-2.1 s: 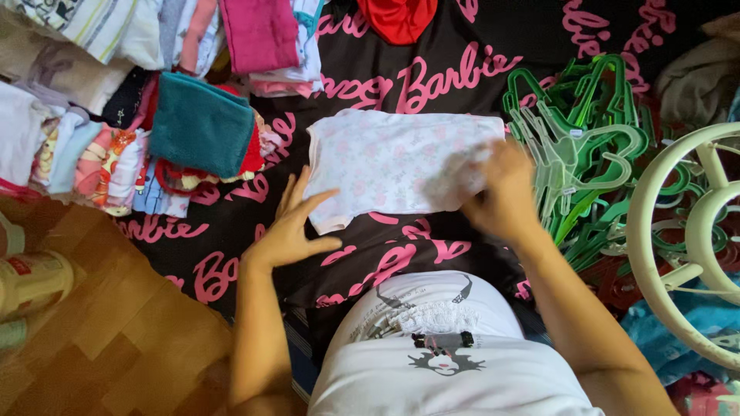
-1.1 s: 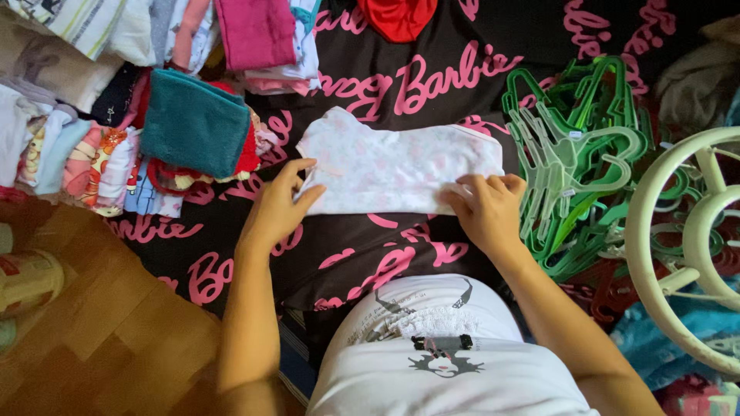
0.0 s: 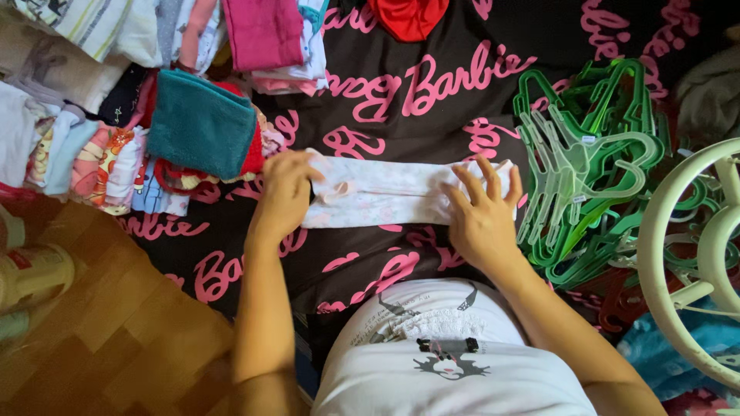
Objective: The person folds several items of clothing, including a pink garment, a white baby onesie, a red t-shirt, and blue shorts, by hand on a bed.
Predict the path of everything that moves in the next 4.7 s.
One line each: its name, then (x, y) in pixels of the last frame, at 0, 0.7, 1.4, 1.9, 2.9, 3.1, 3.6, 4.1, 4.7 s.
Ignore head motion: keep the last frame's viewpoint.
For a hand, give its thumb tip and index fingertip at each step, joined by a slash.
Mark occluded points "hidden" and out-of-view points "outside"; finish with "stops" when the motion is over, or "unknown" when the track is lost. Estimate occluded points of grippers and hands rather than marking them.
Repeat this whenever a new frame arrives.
white baby onesie with pink print: (395, 192) (410, 196) (455, 186) (478, 179) outside (250, 1) (265, 29) stops
red t-shirt with lettering: (408, 17) (408, 17) (408, 17) (408, 17) (408, 17) outside outside (585, 58) (509, 95)
left hand: (308, 181)/(323, 179) (341, 191)/(313, 188) (509, 197)/(501, 147) (480, 199)/(480, 148) (282, 33)/(264, 8) (269, 37)/(255, 15) (392, 102)/(404, 44) (409, 37)/(426, 43) (437, 79)/(443, 30)
right hand: (455, 210)/(442, 188) (503, 176)/(517, 171) (539, 170)/(522, 180) (499, 173)/(497, 149) (321, 29)/(330, 19) (397, 48)/(401, 14) (422, 113)/(422, 110) outside (500, 85)/(495, 67)

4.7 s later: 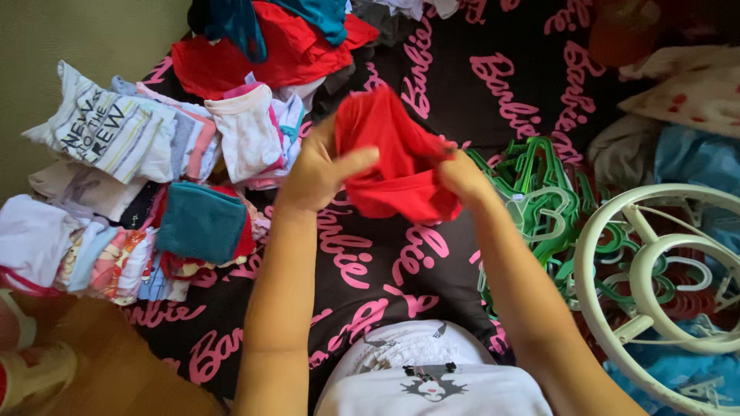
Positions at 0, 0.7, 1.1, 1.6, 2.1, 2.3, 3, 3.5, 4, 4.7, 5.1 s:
red t-shirt with lettering: (397, 159) (394, 176) (409, 173) (366, 129) (398, 143) (391, 135) (394, 157) (418, 118) (429, 121) (430, 153) (444, 148)
left hand: (368, 156)/(368, 124) (338, 149)/(359, 138) (380, 188)/(400, 187) (376, 135)/(373, 129) (388, 146)/(398, 131) (372, 146)/(375, 131) (358, 135)/(398, 137) (332, 160)/(345, 138) (349, 179)/(340, 173) (326, 152)/(321, 134) (372, 190)/(377, 168)
right hand: (430, 157)/(425, 145) (434, 167)/(401, 164) (444, 143)/(410, 133) (398, 210)/(384, 213) (428, 162)/(422, 136) (445, 124)/(443, 121) (392, 190)/(379, 177) (541, 65)/(545, 65) (426, 42)/(428, 53) (405, 209)/(406, 195) (387, 203)/(386, 180)

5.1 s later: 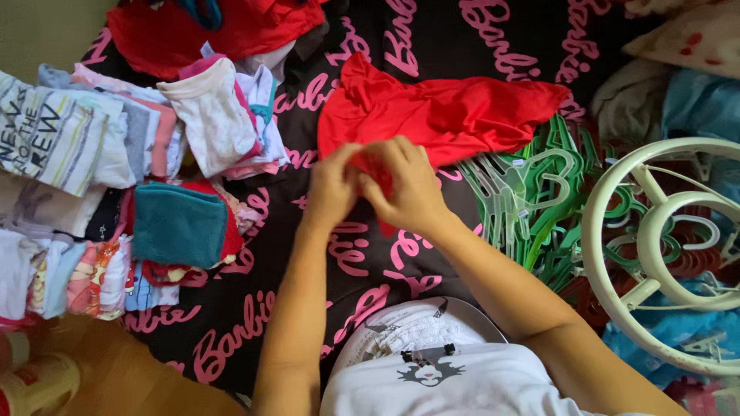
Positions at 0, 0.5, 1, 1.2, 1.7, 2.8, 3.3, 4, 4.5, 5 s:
red t-shirt with lettering: (434, 118) (276, 199) (294, 224) (349, 214) (342, 209) (332, 79) (354, 85) (372, 178) (384, 176) (386, 179)
left hand: (358, 168)/(361, 143) (209, 195)/(202, 177) (188, 211)/(199, 200) (241, 227)/(256, 227) (254, 226)/(243, 216) (23, 52)/(25, 32) (60, 82)/(51, 37) (233, 212)/(258, 210) (266, 241)/(237, 206) (267, 237)/(270, 203)
right hand: (375, 184)/(372, 158) (417, 160)/(409, 147) (444, 128)/(439, 125) (460, 123)/(462, 117) (442, 135)/(450, 138) outside outside (543, 118)/(527, 118) (509, 133)/(501, 131) (519, 141)/(505, 136)

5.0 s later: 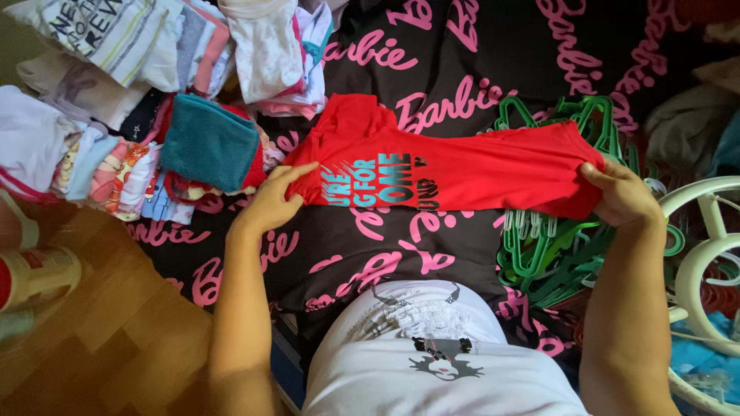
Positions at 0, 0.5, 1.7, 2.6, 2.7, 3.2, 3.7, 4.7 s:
red t-shirt with lettering: (437, 168) (450, 162) (438, 95) (433, 180) (433, 180) (448, 165) (430, 185) (427, 185)
left hand: (303, 195)/(315, 162) (293, 162)/(303, 155) (201, 96)/(199, 78) (281, 203)/(279, 199) (297, 167)/(292, 164) (319, 133)/(316, 120) (345, 139)/(351, 120) (340, 135)/(307, 121)
right hand: (588, 163)/(572, 155) (623, 135)/(614, 137) (705, 120)/(714, 100) (533, 177)/(540, 158) (486, 154)/(488, 145) (393, 139)/(397, 124) (374, 139)/(367, 123) (502, 124)/(502, 113)

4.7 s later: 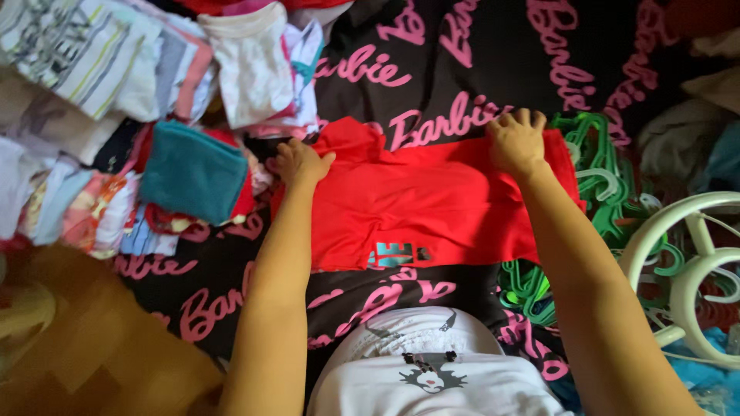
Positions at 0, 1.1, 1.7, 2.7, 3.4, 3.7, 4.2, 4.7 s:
red t-shirt with lettering: (422, 202) (440, 194) (463, 227) (465, 225) (411, 228) (322, 227) (318, 229) (343, 200)
left hand: (330, 155)/(296, 142) (270, 178)/(276, 162) (441, 253)/(455, 224) (508, 229)/(519, 209) (435, 225)/(425, 192) (272, 211)/(318, 194) (298, 230)/(275, 205) (285, 194)/(331, 190)
right hand: (495, 138)/(494, 127) (639, 167)/(642, 164) (514, 297)/(514, 274) (584, 216)/(569, 190) (476, 218)/(489, 205) (335, 250)/(335, 212) (364, 218)/(367, 215) (352, 258)/(325, 221)

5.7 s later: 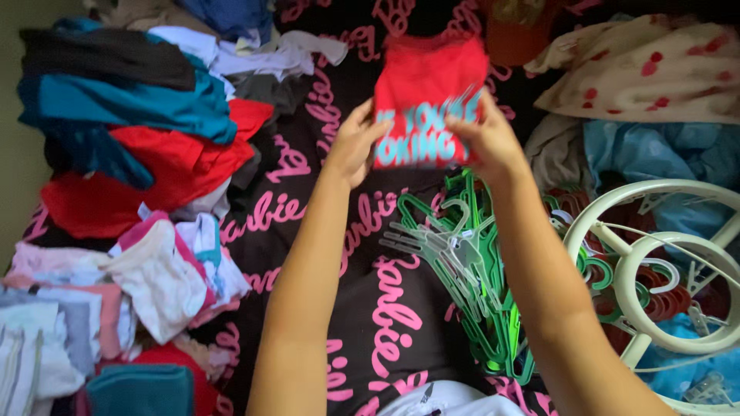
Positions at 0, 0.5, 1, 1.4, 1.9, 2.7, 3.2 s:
red t-shirt with lettering: (430, 102) (443, 88) (432, 85) stops
teal blue shorts: (127, 110) (127, 110) (127, 110) (81, 89) (190, 305) (310, 269) (304, 287)
dark brown garment: (110, 58) (110, 58) (110, 58) (110, 58) outside (78, 234) (78, 234)
left hand: (385, 130)/(381, 109) (359, 174)/(359, 166) (257, 188)/(260, 181) (227, 187)/(227, 178) (214, 174)/(183, 163) (259, 211)/(244, 190) (331, 280)/(296, 254)
right hand: (445, 129)/(452, 92) (412, 136)/(416, 122) (253, 153)/(246, 142) (219, 106)/(215, 99) (425, 233)/(433, 225) (354, 268)/(352, 225) (322, 215)/(328, 213)

